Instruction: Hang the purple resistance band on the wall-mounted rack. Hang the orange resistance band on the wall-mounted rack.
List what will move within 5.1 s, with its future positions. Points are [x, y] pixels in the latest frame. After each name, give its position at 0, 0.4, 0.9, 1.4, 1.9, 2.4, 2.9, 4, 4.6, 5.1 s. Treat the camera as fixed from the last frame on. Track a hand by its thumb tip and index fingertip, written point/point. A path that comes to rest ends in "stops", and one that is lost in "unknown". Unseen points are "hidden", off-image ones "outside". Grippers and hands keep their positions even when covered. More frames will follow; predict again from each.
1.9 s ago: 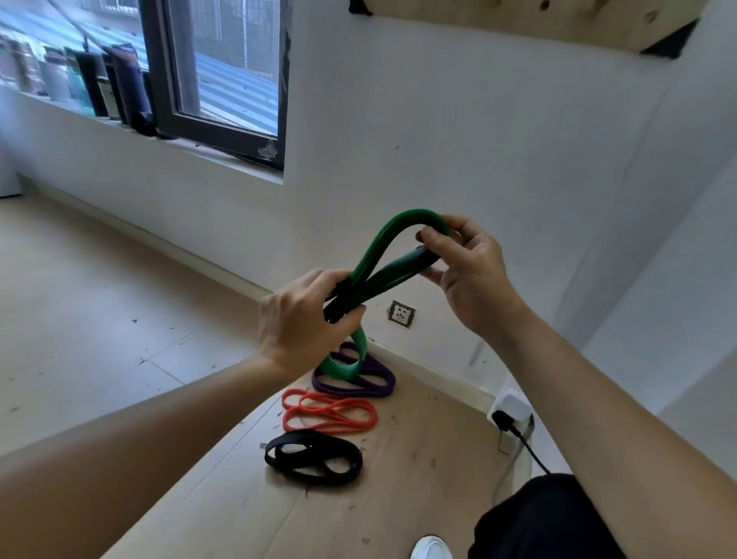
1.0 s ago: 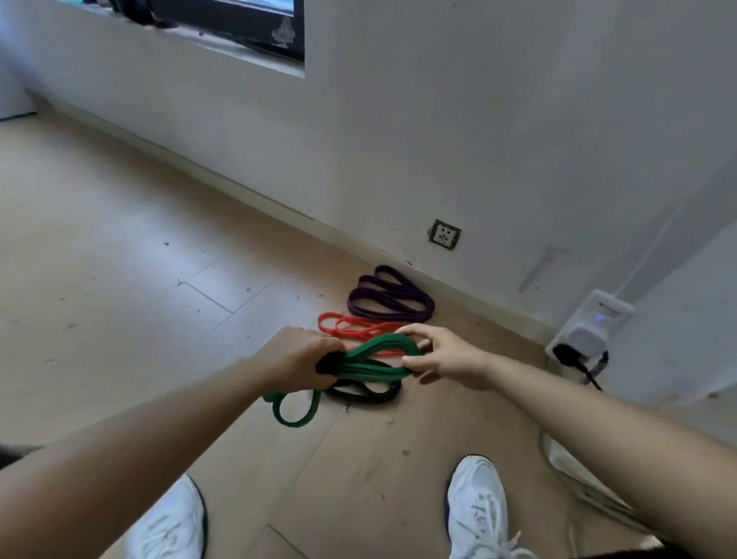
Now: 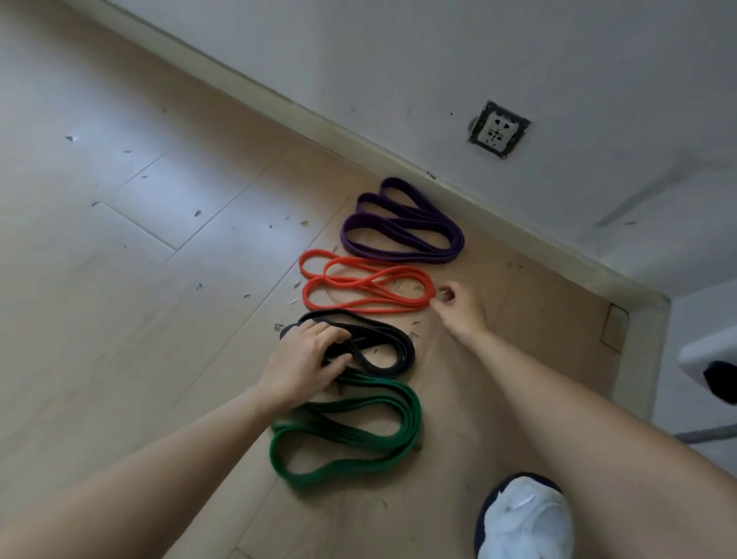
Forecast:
purple resistance band: [402, 226] [402, 226] [384, 209] [494, 155] outside hidden hidden hidden hidden hidden
left hand: [350, 354]/[347, 336] [341, 339]/[340, 326] [343, 285]/[345, 269] [444, 40]/outside unknown
right hand: [429, 303]/[436, 291] [433, 287]/[426, 281] [428, 236]/[417, 230] [534, 31]/outside unknown

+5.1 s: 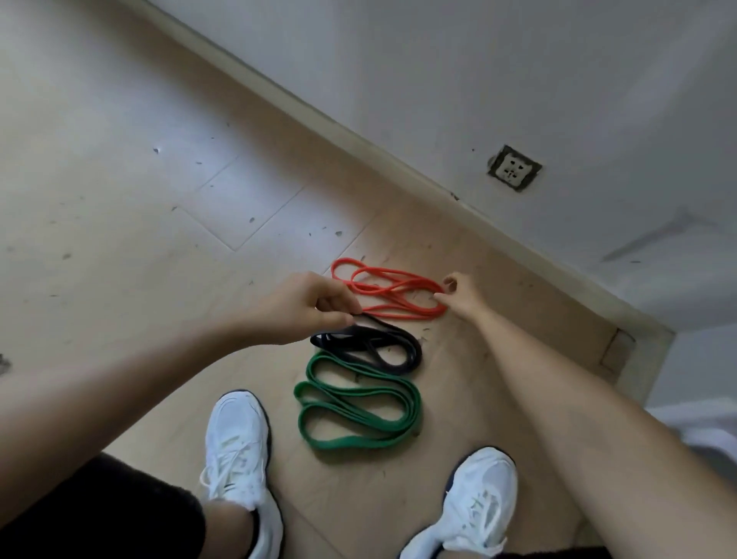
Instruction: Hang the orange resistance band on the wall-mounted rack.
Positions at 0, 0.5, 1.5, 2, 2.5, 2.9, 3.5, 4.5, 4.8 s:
orange resistance band: [389, 289] [389, 290] [373, 285] outside hidden hidden hidden hidden hidden
left hand: [346, 320]/[355, 313] [357, 313]/[365, 308] [414, 223]/[414, 231] outside unknown
right hand: [433, 300]/[444, 290] [430, 294]/[439, 291] [422, 245]/[412, 213] outside unknown

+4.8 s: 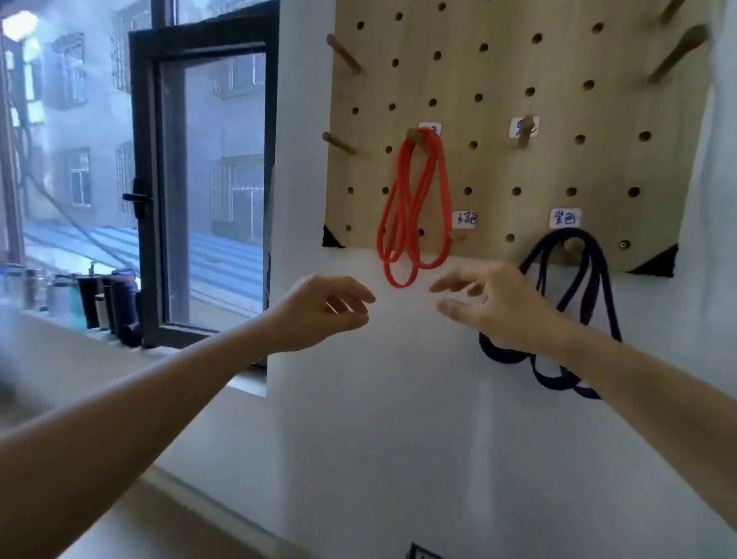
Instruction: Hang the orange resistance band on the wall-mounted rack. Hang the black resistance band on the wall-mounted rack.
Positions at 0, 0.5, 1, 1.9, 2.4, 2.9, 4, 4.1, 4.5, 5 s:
black resistance band: outside outside outside outside outside outside outside outside [460, 444] [532, 233]
left hand: [364, 319]/[371, 304] outside outside outside outside outside outside outside [424, 388]/[422, 372] [508, 205]/[498, 191]
right hand: [436, 305]/[429, 290] outside outside outside outside outside outside outside [490, 417]/[486, 388] [575, 159]/[580, 141]

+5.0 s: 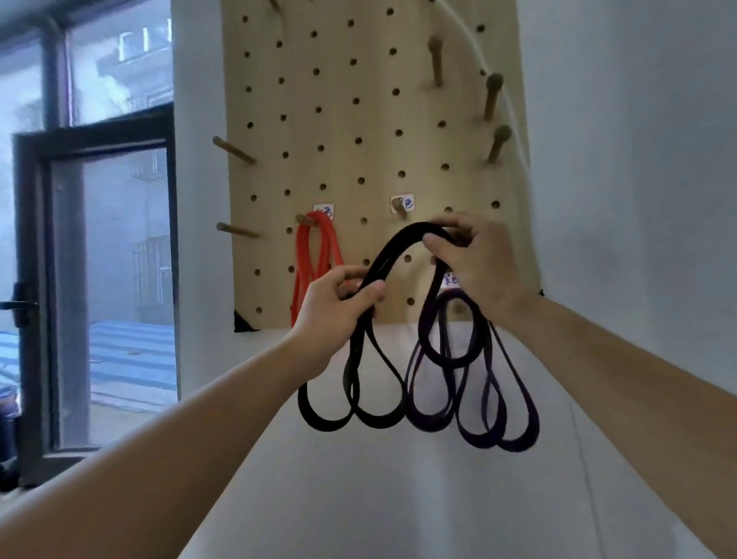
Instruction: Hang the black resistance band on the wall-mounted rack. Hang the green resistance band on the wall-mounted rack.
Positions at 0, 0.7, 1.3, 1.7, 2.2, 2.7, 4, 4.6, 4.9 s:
black resistance band: [386, 317] [402, 251] [407, 264] [408, 268] [412, 265] [416, 259] [400, 271] [402, 264] [402, 264]
left hand: [381, 283]/[374, 270] [352, 304]/[353, 328] [364, 316]/[359, 304] [369, 333]/[358, 300] [406, 248]/[373, 236] [385, 240]/[384, 243] [377, 277]/[362, 250] outside/[346, 550] outside
right hand: [428, 238]/[425, 224] [408, 170]/[403, 163] [403, 194]/[398, 184] [417, 225]/[418, 217] [427, 238]/[433, 230] [449, 228]/[455, 226] [421, 256]/[441, 251] [386, 555]/[388, 538] outside

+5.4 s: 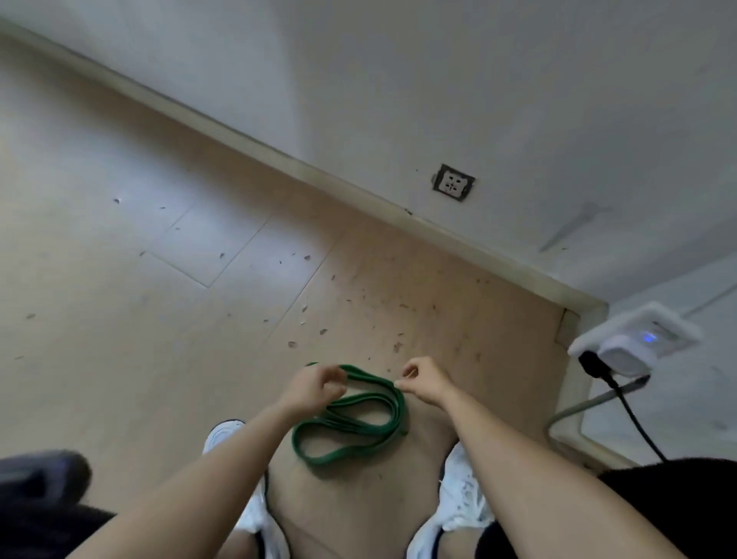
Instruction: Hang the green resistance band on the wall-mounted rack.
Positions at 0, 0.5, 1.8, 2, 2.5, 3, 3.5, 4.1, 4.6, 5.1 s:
green resistance band: [354, 417] [349, 408] [328, 308] [318, 295] outside hidden hidden hidden hidden hidden
left hand: [345, 390]/[346, 381] [335, 422]/[330, 402] [358, 278]/[357, 254] [332, 229]/[332, 210] outside unknown
right hand: [393, 387]/[402, 381] [386, 422]/[393, 409] [351, 310]/[355, 287] [351, 273]/[359, 245] outside unknown

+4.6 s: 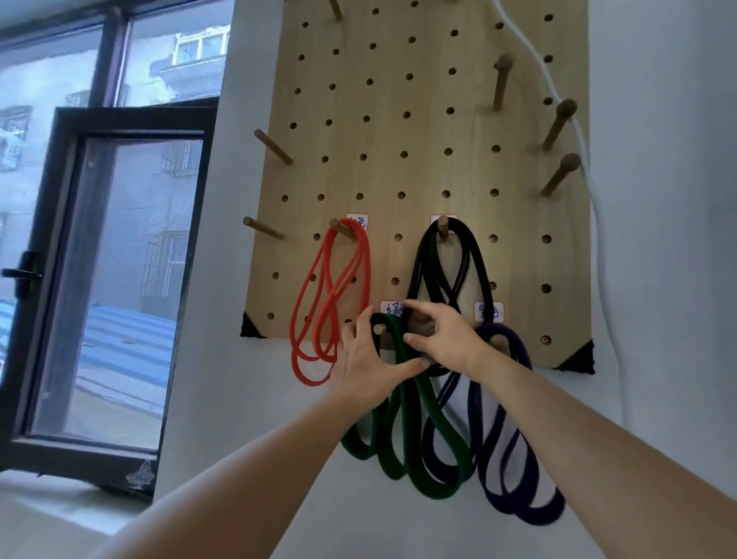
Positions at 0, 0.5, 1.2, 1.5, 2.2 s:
green resistance band: [403, 409] [376, 410] [394, 413] [398, 407] [406, 415]
left hand: [424, 358]/[371, 303] [389, 363]/[373, 305] [411, 365]/[375, 299] [408, 364]/[380, 310] [410, 392]/[407, 371]
right hand: [406, 340]/[398, 301] [436, 317]/[392, 300] [400, 339]/[386, 308] [404, 334]/[393, 307] [457, 368]/[449, 340]

